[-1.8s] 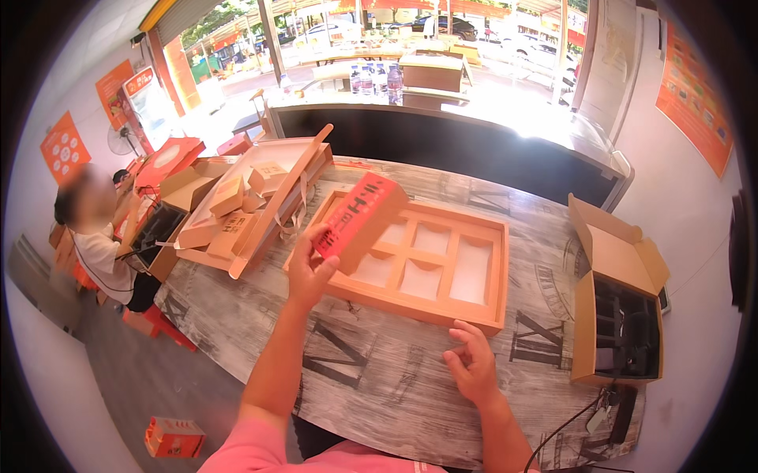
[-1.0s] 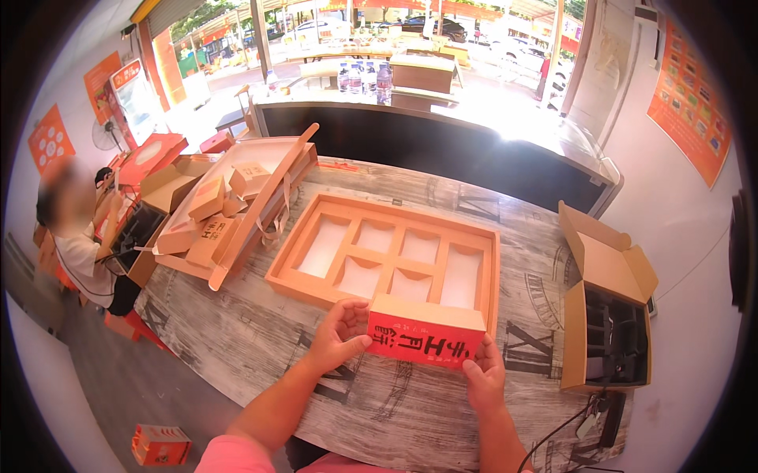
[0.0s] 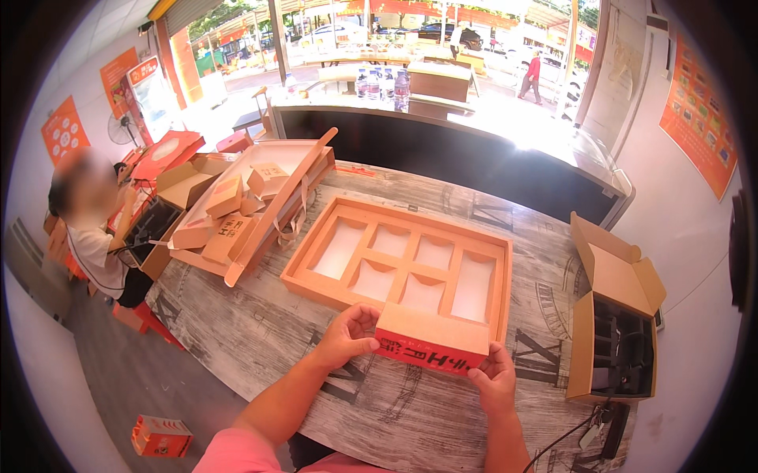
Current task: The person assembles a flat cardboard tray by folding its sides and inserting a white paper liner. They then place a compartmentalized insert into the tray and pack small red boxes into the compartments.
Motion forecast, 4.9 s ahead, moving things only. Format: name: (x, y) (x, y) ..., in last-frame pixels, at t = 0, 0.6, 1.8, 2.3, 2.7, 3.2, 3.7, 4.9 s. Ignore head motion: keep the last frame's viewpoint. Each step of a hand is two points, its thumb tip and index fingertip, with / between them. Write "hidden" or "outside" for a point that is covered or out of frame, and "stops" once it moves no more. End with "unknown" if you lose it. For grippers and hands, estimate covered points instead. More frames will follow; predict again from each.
left hand: (377, 344)/(380, 316) (373, 334)/(380, 314) (372, 344)/(380, 311) (371, 347)/(380, 305) (370, 337)/(378, 301) (352, 326)/(365, 294) (380, 331)/(375, 298) (377, 368)/(386, 313)
right hand: (468, 370)/(480, 343) (473, 367)/(480, 344) (471, 372)/(481, 343) (466, 371)/(490, 350) (468, 365)/(493, 344) (469, 366)/(489, 343) (483, 359)/(498, 352) (496, 353)/(510, 345)

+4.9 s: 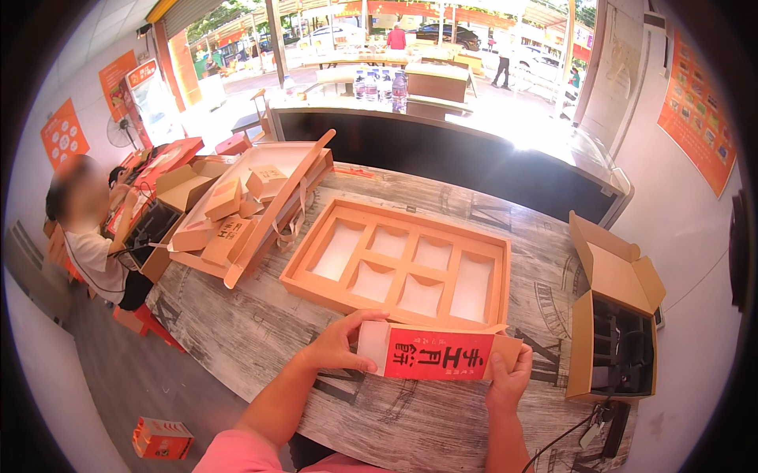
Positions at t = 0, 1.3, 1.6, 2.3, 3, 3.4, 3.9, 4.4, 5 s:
small red and brown carton: (438, 351) (433, 349) (445, 338) (406, 351) (417, 344) (415, 344) (446, 336) (438, 344) (453, 337)
left hand: (376, 368)/(385, 314) (360, 334)/(379, 320) (376, 365)/(395, 327) (361, 323)/(365, 315) (397, 359)/(405, 353) (398, 358)/(404, 352) (406, 373)/(414, 361) (403, 367)/(413, 359) (399, 357)/(400, 349)
right hand: (495, 352)/(509, 344) (479, 359)/(505, 339) (491, 353)/(519, 334) (456, 375)/(468, 347) (437, 386)/(441, 377) (433, 391)/(438, 376) (450, 373)/(451, 360) (447, 377)/(449, 366) (448, 372)/(447, 366)

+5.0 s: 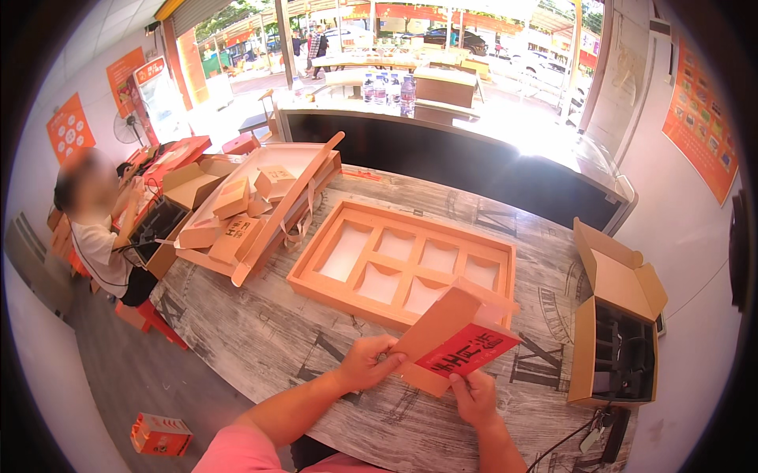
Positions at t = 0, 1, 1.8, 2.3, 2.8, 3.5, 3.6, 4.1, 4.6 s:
small red and brown carton: (457, 339) (457, 338) (456, 337) (457, 337) (457, 337) (371, 249) (339, 224) (268, 179) (270, 171)
left hand: (404, 359)/(405, 351) (404, 361)/(404, 356) (402, 361)/(404, 352) (403, 362)/(405, 354) (401, 360)/(403, 353) (337, 300)/(338, 296) (309, 274)/(311, 271) (237, 183)/(242, 187) (235, 175)/(234, 177)

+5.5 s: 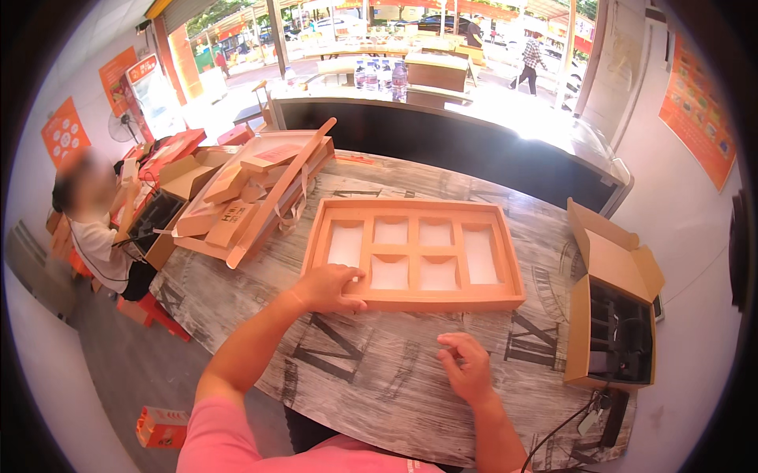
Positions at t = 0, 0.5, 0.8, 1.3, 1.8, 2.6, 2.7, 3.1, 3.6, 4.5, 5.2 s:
cardboard insert with six compartments: (413, 251) (440, 267) (445, 264) (376, 155) (260, 160) (253, 169) stops
cardboard tray with white interior: (413, 258) (438, 272) (442, 275) (428, 275) (428, 275) (430, 271) (433, 272) (471, 249) (469, 210) (461, 192) (477, 211)
left hand: (362, 306)/(360, 275) (393, 352)/(395, 313) (399, 345)/(406, 301) (331, 274)/(331, 227) (250, 199)/(241, 180) (344, 334)/(357, 329) (353, 336)/(365, 333) (412, 351)/(423, 347) (425, 356)/(421, 340) (431, 342)/(420, 330) (427, 352)/(413, 341)
right hand: (442, 353)/(442, 341) (438, 350)/(439, 332) (432, 356)/(440, 327) (437, 355)/(443, 326) (436, 354)/(443, 326) (442, 348)/(451, 322) (449, 344)/(464, 317) (475, 330)/(496, 307) (445, 349)/(490, 311) (435, 357)/(483, 314) (462, 339)/(498, 307)

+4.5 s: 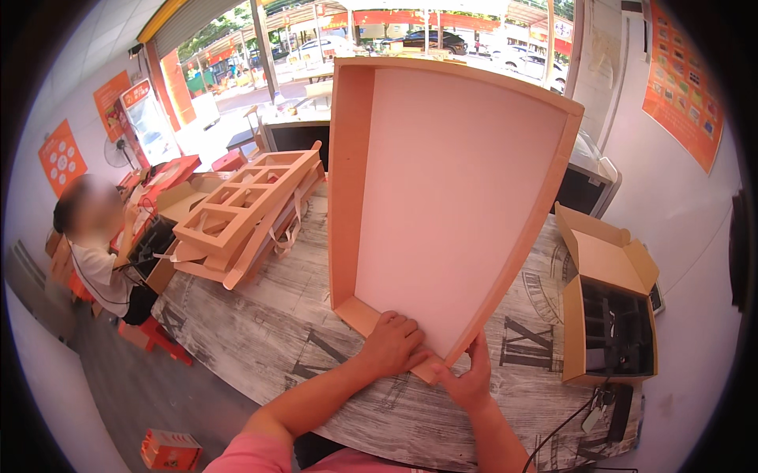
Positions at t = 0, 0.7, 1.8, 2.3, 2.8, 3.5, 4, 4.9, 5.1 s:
cardboard tray with white interior: (448, 207) (464, 224) (435, 289) (434, 286) (435, 285) (429, 288) (427, 288) (408, 277) (410, 274)
left hand: (427, 353)/(415, 343) (423, 363)/(408, 353) (369, 349)/(369, 318) (367, 323)/(363, 318) (366, 326)/(364, 322) (374, 339)/(368, 335) (339, 314)/(340, 303) (433, 336)/(430, 311) (422, 331)/(419, 323)
right hand: (431, 367)/(475, 323) (456, 348)/(491, 314) (453, 346)/(488, 315) (431, 362)/(482, 313) (429, 367)/(477, 315) (430, 364)/(472, 319) (429, 365)/(470, 319) (414, 380)/(415, 364) (441, 362)/(444, 360)

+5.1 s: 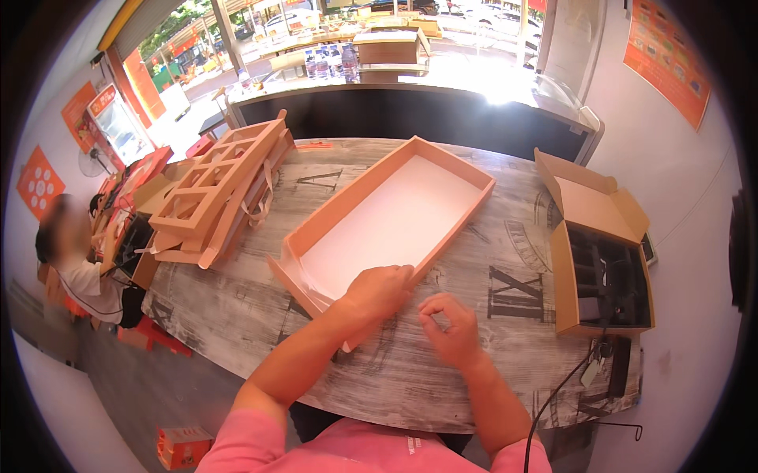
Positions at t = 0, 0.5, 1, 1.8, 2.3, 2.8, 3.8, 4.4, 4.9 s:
cardboard tray with white interior: (386, 229) (403, 231) (388, 226) (359, 233) (359, 234) (359, 236) (359, 233) (361, 229) (358, 238)
left hand: (403, 287)/(400, 279) (334, 242)/(337, 226) (399, 330)/(399, 313) (381, 312)/(351, 324) (381, 316)/(350, 325) (383, 315)/(352, 326) (390, 311)/(356, 317) (384, 315)/(362, 296) (356, 363)/(350, 355)
right hand: (424, 318)/(427, 315) (478, 294)/(476, 292) (475, 285)/(484, 281) (426, 312)/(434, 290) (424, 313)/(434, 289) (422, 313)/(434, 286) (424, 309)/(437, 284) (426, 308)/(438, 283) (427, 310)/(430, 284)

